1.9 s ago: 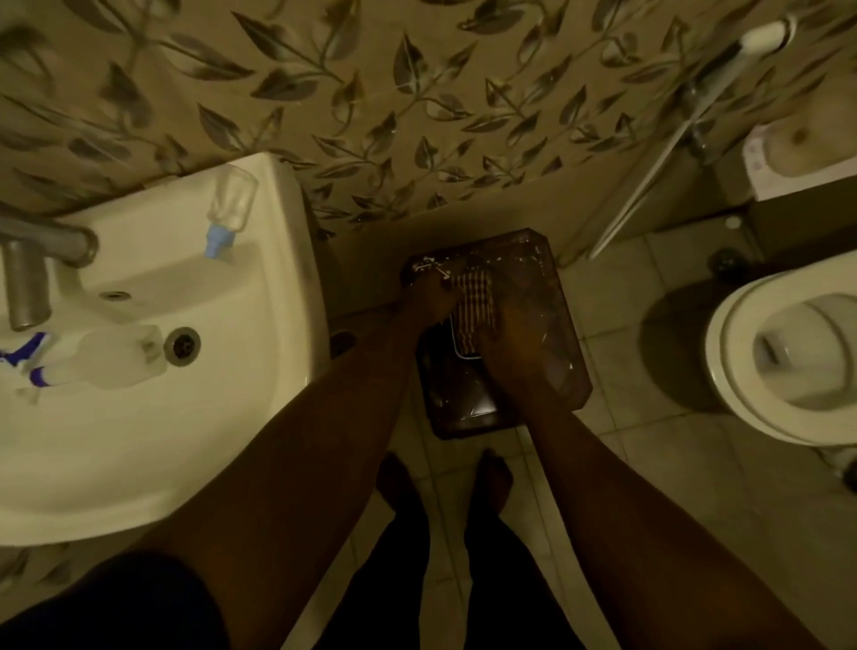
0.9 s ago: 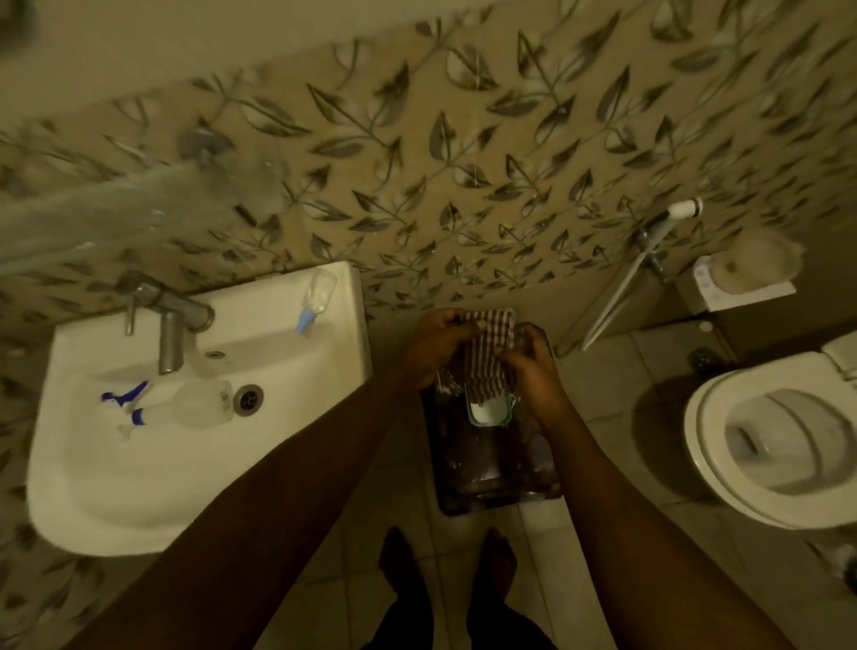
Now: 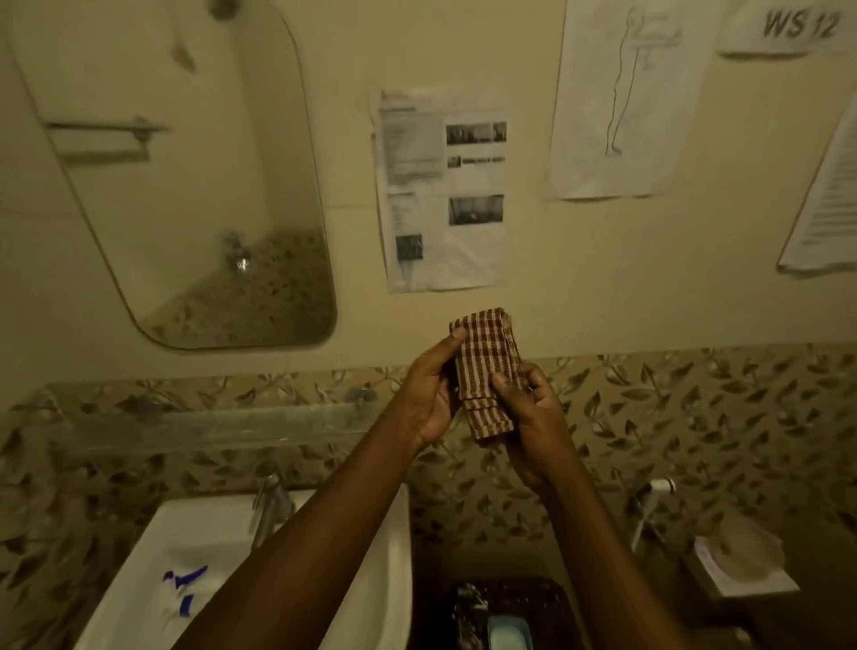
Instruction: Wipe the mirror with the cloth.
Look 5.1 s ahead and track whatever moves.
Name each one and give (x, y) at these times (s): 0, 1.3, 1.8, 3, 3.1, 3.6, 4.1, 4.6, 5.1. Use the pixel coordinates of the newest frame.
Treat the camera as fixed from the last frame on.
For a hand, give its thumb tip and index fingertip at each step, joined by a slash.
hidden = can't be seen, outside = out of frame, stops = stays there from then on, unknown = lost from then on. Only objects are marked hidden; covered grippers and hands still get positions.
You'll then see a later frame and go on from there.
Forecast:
red and white checkered cloth: (486, 373) (187, 307) outside (241, 40) (231, 37) (142, 39) (83, 48) (58, 48) (114, 39)
left hand: (465, 338)/(483, 343) (136, 291)/(182, 273) (68, 23)/(64, 14) (293, 85)/outside (281, 77)/outside (198, 76)/outside (132, 77)/outside (96, 41)/(1, 13) (165, 35)/outside
right hand: (495, 375)/(497, 365) (309, 69)/(298, 12) (312, 81)/(291, 16) stops

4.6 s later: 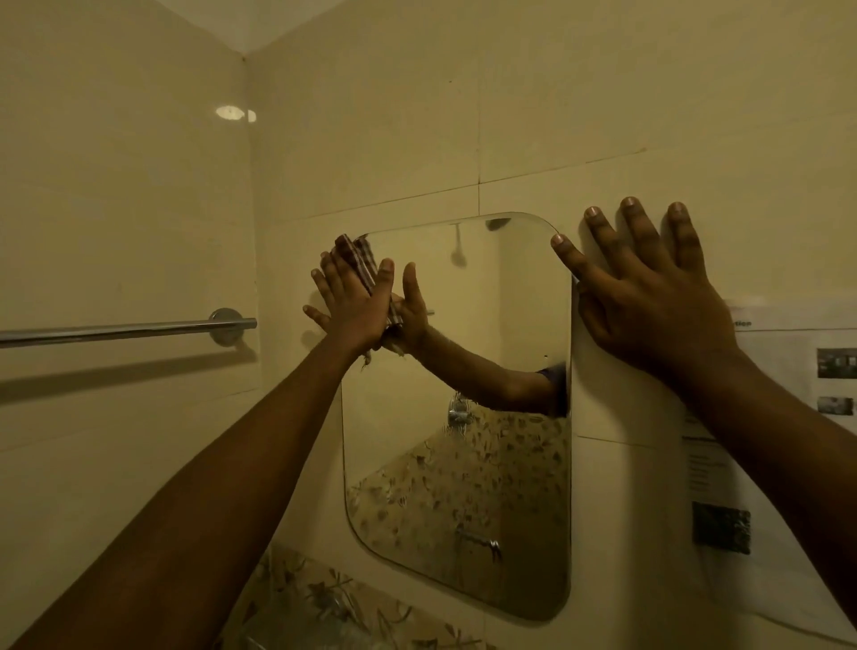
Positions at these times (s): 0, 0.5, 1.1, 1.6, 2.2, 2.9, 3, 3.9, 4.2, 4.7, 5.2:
red and white checkered cloth: (362, 272) (399, 264) (516, 246) (550, 256) (525, 257) (359, 283) (360, 286) (405, 295) (431, 297) (486, 302) (534, 294)
left hand: (387, 265)/(337, 253) (440, 256)/(369, 235) (574, 269)/(496, 204) (585, 311)/(555, 218) (543, 317)/(529, 223) (386, 285)/(340, 255) (383, 277)/(335, 261) (437, 274)/(368, 287) (483, 299)/(399, 269) (548, 341)/(488, 265) (582, 386)/(550, 287)
right hand: (583, 285)/(574, 226) (583, 287)/(572, 225) (580, 285)/(580, 236) (578, 297)/(583, 239) (588, 297)/(571, 245) (586, 288)/(570, 246) (585, 288)/(569, 246) (586, 287)/(570, 243) (586, 285)/(570, 242) (590, 286)/(572, 242) (590, 281)/(582, 236)

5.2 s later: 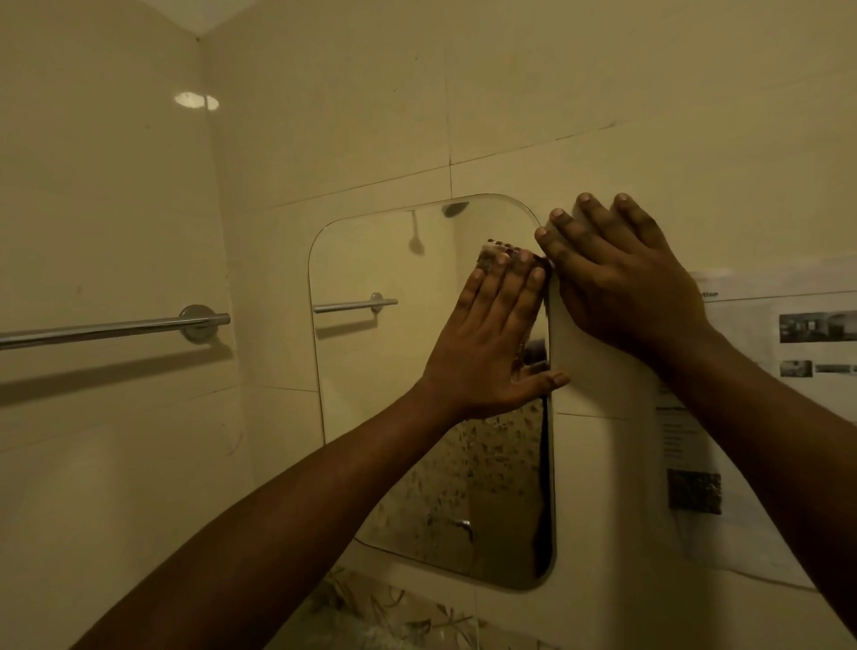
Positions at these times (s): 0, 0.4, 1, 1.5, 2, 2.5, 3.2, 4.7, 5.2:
red and white checkered cloth: (509, 275) (522, 297) (479, 306) (363, 314) (341, 326) (350, 339) (471, 336) (452, 352) (369, 347)
left hand: (559, 364)/(525, 267) (533, 394)/(548, 306) (483, 384)/(488, 305) (391, 339)/(357, 284) (356, 313)/(310, 308) (356, 317)/(311, 332) (534, 356)/(458, 306) (460, 422)/(462, 353) (394, 362)/(359, 320)
right hand: (563, 259)/(553, 214) (558, 274)/(542, 225) stops

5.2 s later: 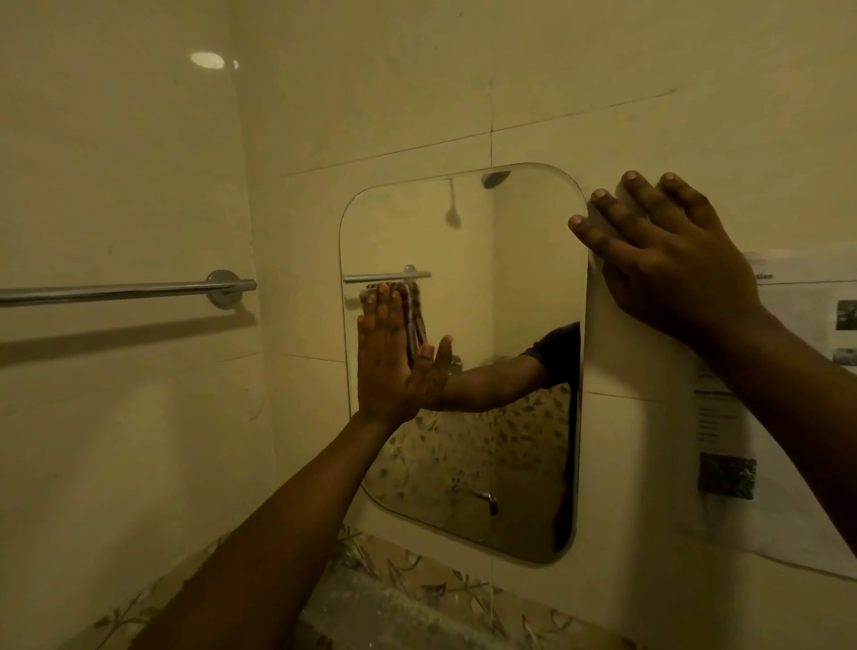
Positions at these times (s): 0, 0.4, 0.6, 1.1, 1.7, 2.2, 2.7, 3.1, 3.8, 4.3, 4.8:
red and white checkered cloth: (398, 319) (373, 325) (368, 335) (385, 348) (433, 340) (525, 344) (573, 387) (530, 382) (387, 352) (360, 368) (405, 373)
left hand: (423, 335)/(388, 292) (387, 324)/(346, 310) (376, 324)/(336, 328) (393, 323)/(352, 346) (466, 337)/(406, 319) (568, 398)/(527, 320) (545, 459)/(590, 400) (514, 444)/(544, 388) (411, 364)/(375, 328) (366, 358)/(331, 361) (430, 361)/(378, 358)

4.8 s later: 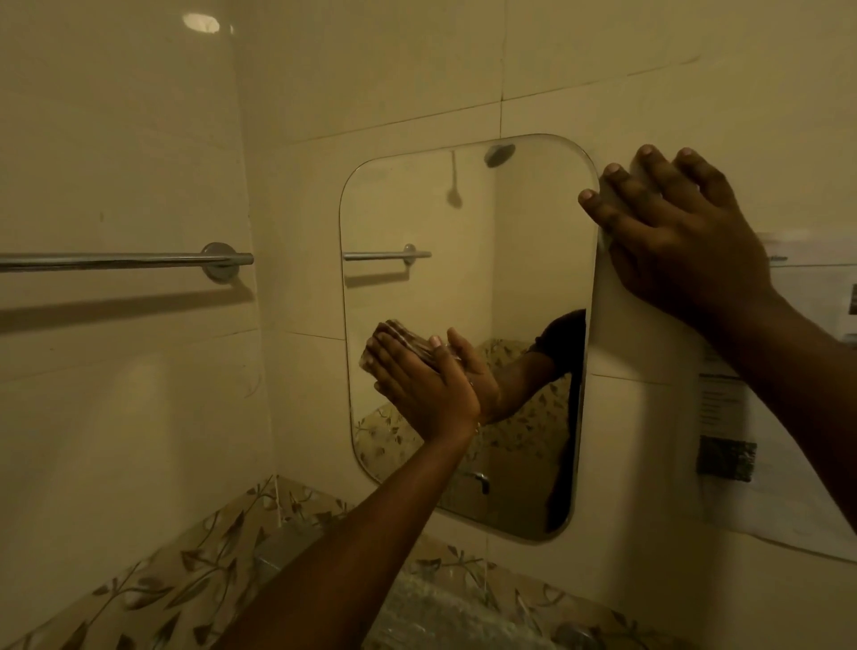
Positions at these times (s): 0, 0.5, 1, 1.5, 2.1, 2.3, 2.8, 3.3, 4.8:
red and white checkered cloth: (404, 351) (511, 353) (590, 415) (493, 412) (391, 390) (374, 389) (386, 415) (465, 427) (534, 479)
left hand: (430, 339)/(377, 336) (562, 379)/(506, 326) (590, 506)/(608, 423) (492, 483)/(507, 416) (415, 396)/(374, 368) (388, 387)/(347, 379) (382, 384)/(350, 415) (490, 407)/(421, 415) (549, 550)/(544, 481)

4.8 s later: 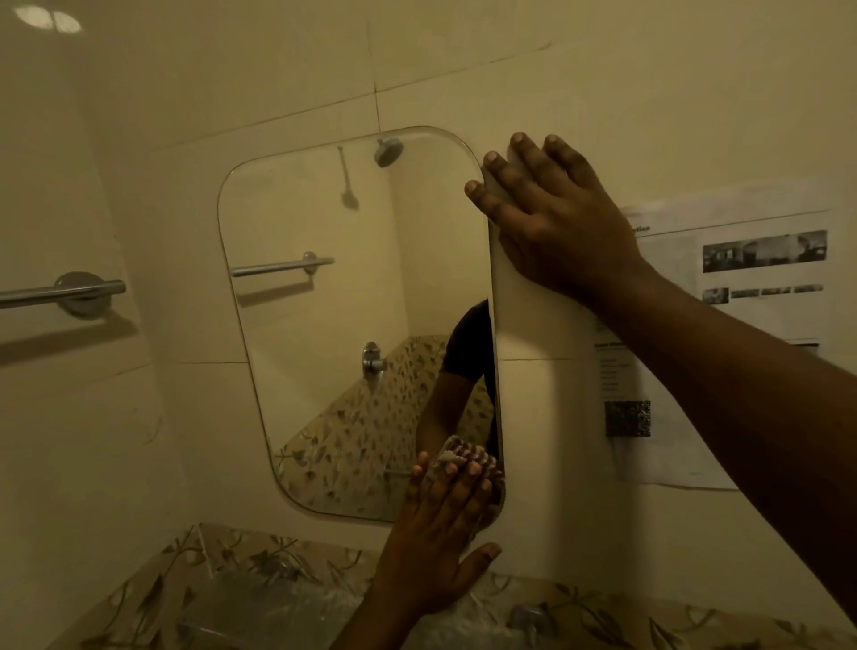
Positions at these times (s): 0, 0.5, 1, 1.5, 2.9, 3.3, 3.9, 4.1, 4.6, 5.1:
red and white checkered cloth: (469, 472) (402, 473) (312, 481) (304, 456) (262, 225) (279, 181) (380, 136) (409, 141) (444, 184) (459, 238)
left hand: (491, 539)/(478, 472) (428, 527)/(405, 468) (345, 492)/(298, 463) (294, 439)/(259, 454) (252, 162)/(208, 206) (306, 153)/(237, 142) (436, 178)/(382, 95) (461, 194)/(420, 103) (464, 269)/(464, 167) (466, 327)/(478, 232)
right hand: (507, 205)/(483, 168) (499, 214)/(482, 170) (497, 220)/(479, 175) (498, 215)/(481, 171) (505, 215)/(482, 168) (507, 215)/(484, 171) (514, 210)/(499, 174) (516, 204)/(507, 169) (525, 195)/(521, 152) (517, 190)/(523, 153)

